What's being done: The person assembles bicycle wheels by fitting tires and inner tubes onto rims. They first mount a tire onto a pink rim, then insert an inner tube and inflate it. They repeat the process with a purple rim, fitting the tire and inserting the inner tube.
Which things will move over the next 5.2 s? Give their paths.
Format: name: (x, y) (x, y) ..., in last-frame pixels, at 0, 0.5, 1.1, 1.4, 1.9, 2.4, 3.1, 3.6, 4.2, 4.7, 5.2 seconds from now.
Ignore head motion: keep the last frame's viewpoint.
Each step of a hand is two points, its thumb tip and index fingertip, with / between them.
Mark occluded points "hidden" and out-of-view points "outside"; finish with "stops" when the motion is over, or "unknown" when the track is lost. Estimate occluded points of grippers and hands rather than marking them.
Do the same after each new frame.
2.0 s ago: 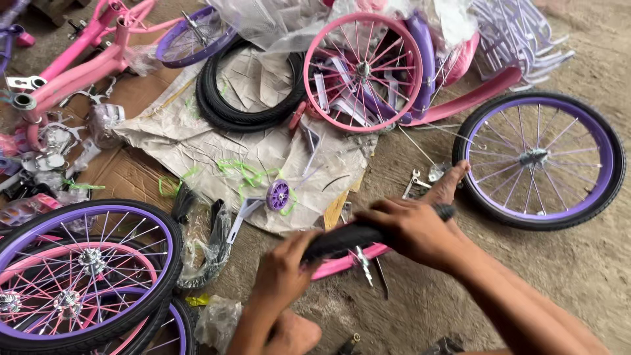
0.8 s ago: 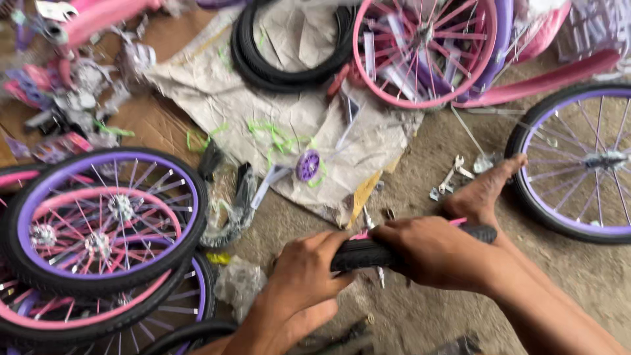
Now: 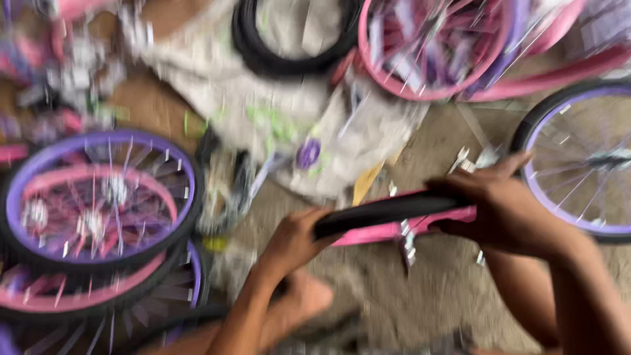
pink spoked wheel with black tire: (399, 219) (380, 220) (381, 229) (366, 194) (395, 204) (396, 189) (366, 173) (393, 186) (355, 183) (367, 166) (395, 169)
left hand: (348, 233)/(340, 203) (346, 225)/(333, 196) (367, 258)/(352, 227) (343, 192)/(340, 170) (355, 234)/(346, 203) (365, 207)/(353, 180) (335, 160)/(336, 141) (336, 217)/(322, 201) (339, 169)/(323, 186) (360, 161)/(339, 172) (412, 205)/(367, 173)
right hand: (454, 217)/(437, 184) (379, 211)/(366, 191) (426, 243)/(408, 195) (391, 185)/(379, 157) (446, 227)/(419, 170) (414, 183)/(402, 159) (368, 150)/(365, 131) (439, 172)/(429, 140) (389, 224)/(372, 206) (325, 230)/(320, 231) (349, 252)/(347, 227)

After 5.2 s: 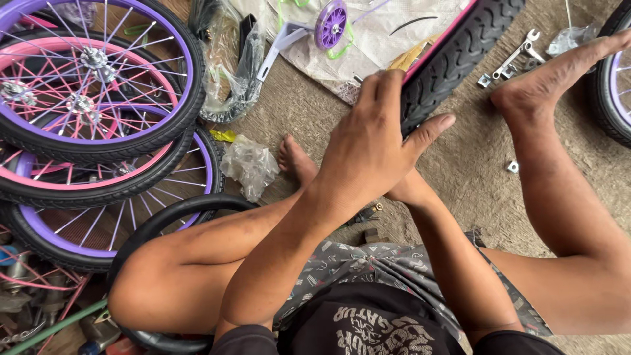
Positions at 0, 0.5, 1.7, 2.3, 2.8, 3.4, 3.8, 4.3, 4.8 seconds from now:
pink spoked wheel with black tire: (439, 67) (435, 72) (369, 91) (312, 124) (315, 122) (396, 122) (370, 110) (379, 109) (378, 109)
air hose with brass nozzle: (367, 212) (367, 212) (367, 212) (377, 217) (433, 177) (458, 157) (426, 172) (371, 155) (359, 154)
left hand: (452, 124)/(397, 71) (440, 123)/(390, 71) (316, 80)/(298, 68) (270, 181)/(255, 168) (261, 170)/(246, 158) (359, 181)/(330, 135) (310, 169)/(299, 145) (313, 157)/(303, 138) (322, 159)/(312, 136)
right hand: (359, 166)/(361, 137) (360, 163)/(355, 140) (327, 183)/(337, 191) (361, 202)/(382, 203) (422, 168)/(425, 176) (438, 163)/(444, 130) (390, 171)/(394, 142) (331, 170)/(324, 136) (333, 168)/(325, 139)

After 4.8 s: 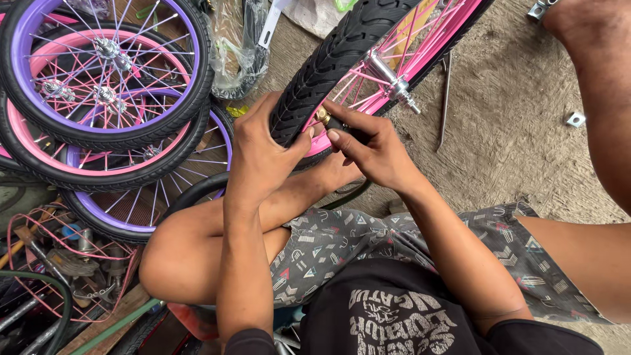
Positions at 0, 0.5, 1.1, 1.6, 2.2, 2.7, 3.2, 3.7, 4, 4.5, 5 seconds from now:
pink spoked wheel with black tire: (373, 65) (382, 67) (387, 69) (394, 67) (399, 66) (397, 68) (399, 69) (383, 75) (373, 68) stops
air hose with brass nozzle: (333, 123) (336, 134) (346, 135) (397, 115) (388, 123) (385, 127) (388, 129) (355, 143) (347, 130) (334, 129) (336, 132)
left hand: (314, 128)/(300, 103) (318, 137)/(305, 109) (323, 141)/(308, 113) (327, 146)/(294, 117) (326, 140)/(294, 126) (319, 146)/(299, 123) (322, 150)/(299, 120) (326, 153)/(291, 116) (311, 136)/(299, 117) (315, 141)/(303, 126) (320, 141)/(307, 118)
right hand: (331, 136)/(323, 104) (333, 145)/(325, 120) (342, 144)/(337, 115) (395, 121)/(400, 95) (389, 127)/(389, 101) (384, 131)/(383, 104) (389, 134)/(388, 107) (358, 152)/(350, 125) (350, 137)/(339, 111) (338, 136)/(326, 112) (338, 139)/(329, 116)

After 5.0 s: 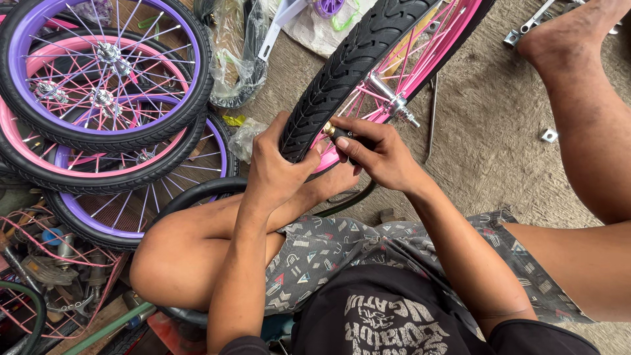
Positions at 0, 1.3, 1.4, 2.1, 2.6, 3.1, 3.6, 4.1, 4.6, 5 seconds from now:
pink spoked wheel with black tire: (377, 79) (380, 81) (381, 80) (382, 80) (381, 81) (401, 85) (456, 177) (457, 179) (440, 143) (431, 99)
air hose with brass nozzle: (338, 135) (342, 142) (342, 142) (344, 143) (344, 143) (363, 153) (503, 249) (506, 254) (464, 182) (386, 183)
left hand: (323, 143)/(311, 121) (324, 149)/(313, 134) (324, 149)/(314, 133) (324, 150)/(314, 131) (322, 151)/(314, 129) (348, 169)/(327, 142) (420, 285)/(415, 247) (438, 316)/(417, 257) (399, 237)/(384, 207) (375, 145)/(370, 123)
right hand: (339, 143)/(329, 122) (341, 150)/(332, 133) (341, 151)/(332, 133) (344, 152)/(336, 133) (344, 151)/(334, 132) (365, 160)/(359, 149) (611, 298)/(504, 232) (610, 301)/(507, 247) (541, 213)/(489, 168) (480, 176)/(518, 146)

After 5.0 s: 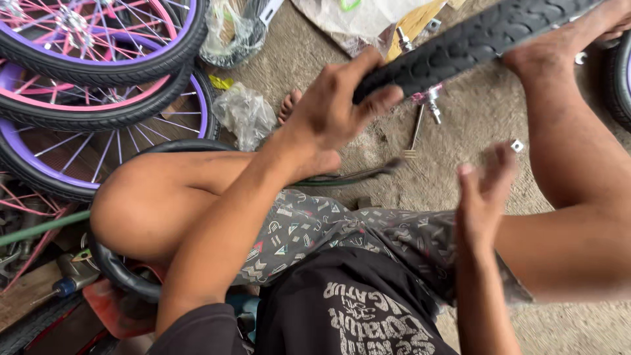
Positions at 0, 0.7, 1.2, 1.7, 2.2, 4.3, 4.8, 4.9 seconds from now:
pink spoked wheel with black tire: (449, 64) (434, 51) (409, 44) outside outside outside stops
left hand: (392, 98)/(379, 87) (419, 33)/(394, 46) (371, 46)/(358, 28) (250, 16)/(235, 16) outside outside outside outside
right hand: (464, 162)/(499, 140) (490, 24)/outside (436, 43)/(448, 1) outside outside unknown

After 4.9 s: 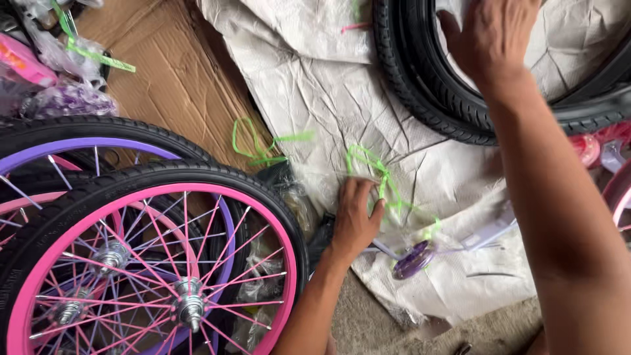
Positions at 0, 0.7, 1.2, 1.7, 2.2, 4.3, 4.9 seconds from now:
bare purple spoked rim: hidden (370, 18) (315, 72) (330, 238) outside outside outside
loose black tire: (515, 48) (504, 76) (460, 120) (438, 174) (438, 174) outside outside
loose black tire: (504, 61) (486, 90) (442, 133) (419, 213) stops
left hand: (385, 200)/(378, 178) (384, 190)/(368, 160) (385, 210)/(373, 193) (380, 259)/(368, 234) (342, 310)/(339, 282) outside outside

